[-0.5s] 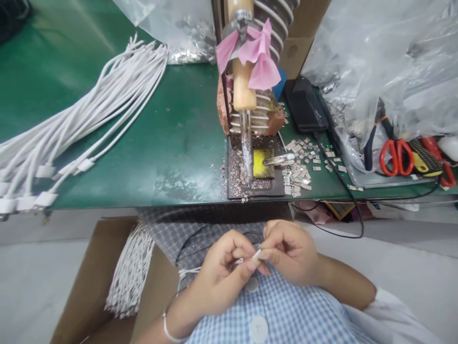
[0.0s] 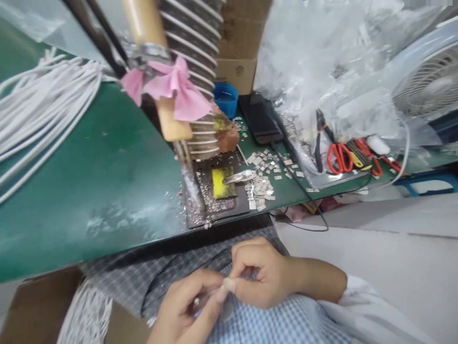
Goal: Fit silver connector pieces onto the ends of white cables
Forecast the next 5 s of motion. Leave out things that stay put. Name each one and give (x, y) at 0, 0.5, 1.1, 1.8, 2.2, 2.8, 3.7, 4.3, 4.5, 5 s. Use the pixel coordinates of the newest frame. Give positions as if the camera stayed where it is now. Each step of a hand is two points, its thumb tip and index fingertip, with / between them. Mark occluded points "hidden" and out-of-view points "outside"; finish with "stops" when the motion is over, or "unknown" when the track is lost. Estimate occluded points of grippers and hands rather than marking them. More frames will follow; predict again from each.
white cables with stripped ends: (213, 293) (211, 277) (196, 286) (187, 283) (180, 285) (191, 289) (185, 275) (171, 251) (171, 249) (167, 246)
silver connector piece: hidden hidden hidden hidden (280, 181) (220, 262) (216, 252) (211, 228) (211, 226) (210, 224)
left hand: (226, 286)/(227, 300) (216, 268)/(219, 268) (215, 271)/(218, 282) (206, 266)/(205, 279) (203, 265)/(201, 280) (214, 270)/(213, 283) (208, 256)/(205, 272) (205, 233)/(199, 246) (204, 231)/(199, 243) (203, 230)/(197, 240)
right hand: (228, 286)/(241, 290) (297, 224)/(297, 234) (276, 234)/(278, 243) (289, 191)/(284, 195) (281, 181)/(281, 182) (230, 260)/(218, 269) (239, 251)/(220, 259) (230, 240)/(222, 255) (229, 240)/(221, 254) (228, 239)/(218, 253)

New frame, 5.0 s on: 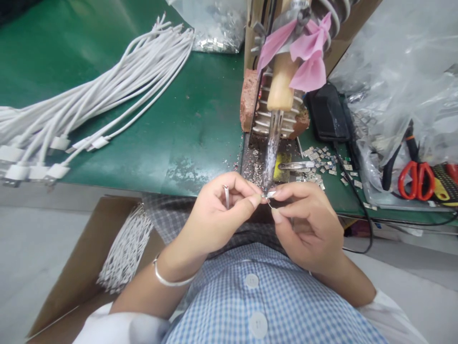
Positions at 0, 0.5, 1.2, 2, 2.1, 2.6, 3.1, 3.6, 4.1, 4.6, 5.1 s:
white cables with stripped ends: (230, 200) (228, 200) (229, 201) (228, 201) (228, 202) (228, 205) (228, 205) (229, 197) (228, 198) (229, 200) (241, 216)
silver connector piece: (269, 195) (269, 196) (270, 196) (271, 197) (271, 198) (269, 203) (267, 202) (269, 194) (269, 195) (268, 197) (268, 209)
left hand: (259, 198)/(255, 204) (259, 198)/(253, 205) (260, 198)/(254, 206) (262, 200)/(255, 206) (262, 200)/(255, 207) (262, 205)/(254, 213) (258, 202)/(254, 211) (259, 194)/(254, 203) (259, 193)/(255, 202) (258, 197)/(254, 205) (259, 215)/(259, 223)
right hand: (279, 214)/(277, 221) (279, 216)/(276, 225) (278, 213)/(276, 220) (277, 215)/(277, 222) (276, 216)/(278, 223) (276, 222)/(277, 230) (277, 216)/(279, 224) (275, 207)/(277, 216) (276, 208)/(278, 218) (275, 208)/(276, 218) (279, 216)/(280, 220)

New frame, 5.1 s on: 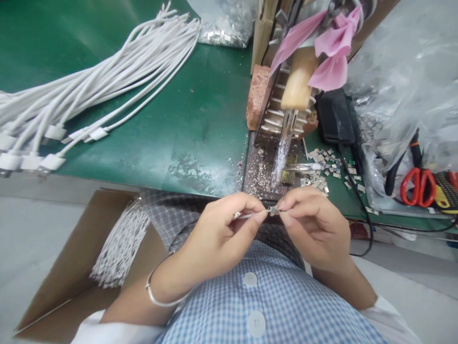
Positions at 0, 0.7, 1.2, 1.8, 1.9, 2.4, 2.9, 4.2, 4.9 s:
white cables with stripped ends: (245, 216) (246, 225) (244, 214) (244, 207) (244, 207) (242, 213) (247, 238) (266, 265) (244, 241)
silver connector piece: (273, 210) (271, 219) (274, 208) (277, 198) (276, 198) (273, 205) (273, 250) (287, 284) (274, 265)
thin solder wire: (278, 213) (277, 212) (277, 211) (274, 203) (274, 203) (273, 212) hidden hidden hidden
left hand: (264, 216)/(264, 225) (260, 222)/(265, 230) (263, 213)/(263, 219) (263, 205)/(263, 211) (264, 205)/(263, 211) (261, 212)/(263, 217) (273, 225)/(267, 234) (274, 248)/(270, 253) (262, 236)/(263, 246)
right hand: (285, 218)/(286, 223) (279, 220)/(269, 221) (282, 216)/(284, 220) (281, 211)/(280, 220) (280, 212)/(280, 221) (282, 222)/(279, 232) (293, 254)/(297, 266) (283, 241)/(284, 254) (284, 235)/(286, 240)

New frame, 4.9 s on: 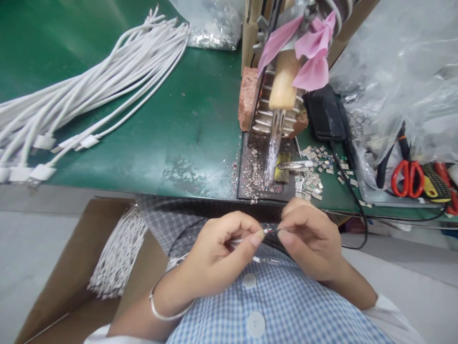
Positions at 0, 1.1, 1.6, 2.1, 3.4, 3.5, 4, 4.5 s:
white cables with stripped ends: (242, 241) (241, 254) (236, 265) (234, 266) (239, 262) (234, 266) stops
silver connector piece: (272, 262) (255, 263) (254, 282) (251, 282) (253, 284) (242, 287) (247, 281) (248, 283)
red-handled scissors: (407, 176) (438, 177) (284, 251) (280, 247) (266, 255) (265, 262) (272, 245) (275, 244)
left hand: (259, 235)/(260, 244) (252, 232)/(252, 240) (251, 242)/(246, 251) (246, 242)/(242, 251) (242, 244)/(248, 241) (238, 239)/(247, 242) (239, 247)/(247, 255) (245, 246)/(251, 257)
right hand: (280, 232)/(282, 237) (412, 179)/(428, 178) (265, 275)/(272, 251) (266, 245)/(274, 252) (241, 271)/(252, 264) (241, 269)/(260, 263) (265, 240)/(271, 252) (268, 241)/(273, 250)

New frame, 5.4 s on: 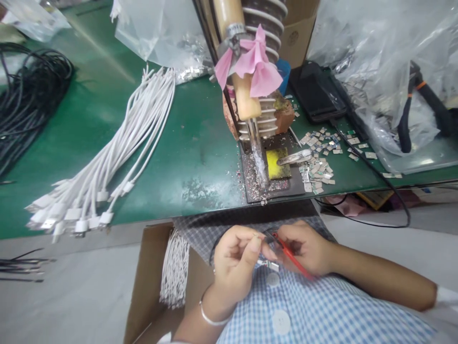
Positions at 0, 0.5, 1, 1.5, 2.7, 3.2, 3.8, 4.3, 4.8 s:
white cables with stripped ends: (258, 258) (257, 259) (260, 258) (263, 253) (260, 273) (254, 264) (269, 243) (273, 247) (269, 245)
silver connector piece: (273, 267) (269, 270) (272, 268) (279, 260) (276, 285) (267, 274) (287, 244) (296, 256) (285, 260)
red-handled scissors: (288, 254) (286, 241) (287, 236) (293, 255) (291, 259) (389, 169) (443, 122) stops
left hand: (256, 239)/(262, 240) (257, 239)/(261, 245) (259, 239)/(263, 245) (261, 242)/(261, 244) (258, 257)/(267, 254) (253, 244)/(257, 246) (270, 239)/(272, 240) (276, 242)/(274, 244) (277, 244)/(277, 249)
right hand: (272, 260)/(289, 256) (277, 244)/(291, 247) (287, 233)/(290, 240) (277, 263)/(295, 260) (270, 273)/(289, 264) (343, 192)/(345, 182) (363, 210)/(341, 207) (283, 237)/(293, 246) (292, 237)/(300, 248)

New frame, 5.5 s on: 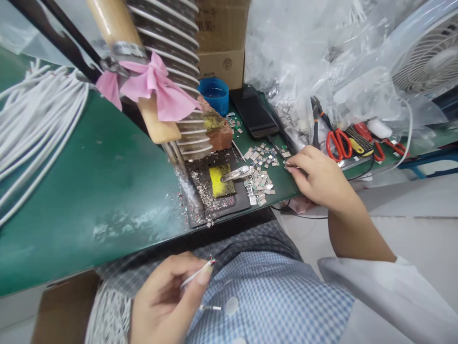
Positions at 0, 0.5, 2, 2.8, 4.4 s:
white cables with stripped ends: (193, 277) (192, 280) (186, 278) (181, 263) (165, 282)
silver connector piece: (215, 309) (214, 314) (215, 307) (210, 279) (177, 302)
silver connector piece: (286, 164) (277, 165) (214, 253) (209, 233) (183, 257)
left hand: (211, 268)/(204, 270) (205, 268)/(202, 276) (206, 260)/(201, 278) (199, 241)/(193, 254) (170, 266)/(166, 278)
right hand: (290, 166)/(285, 168) (278, 165)/(278, 167) (234, 251)/(217, 261) (236, 239)/(230, 247) unknown

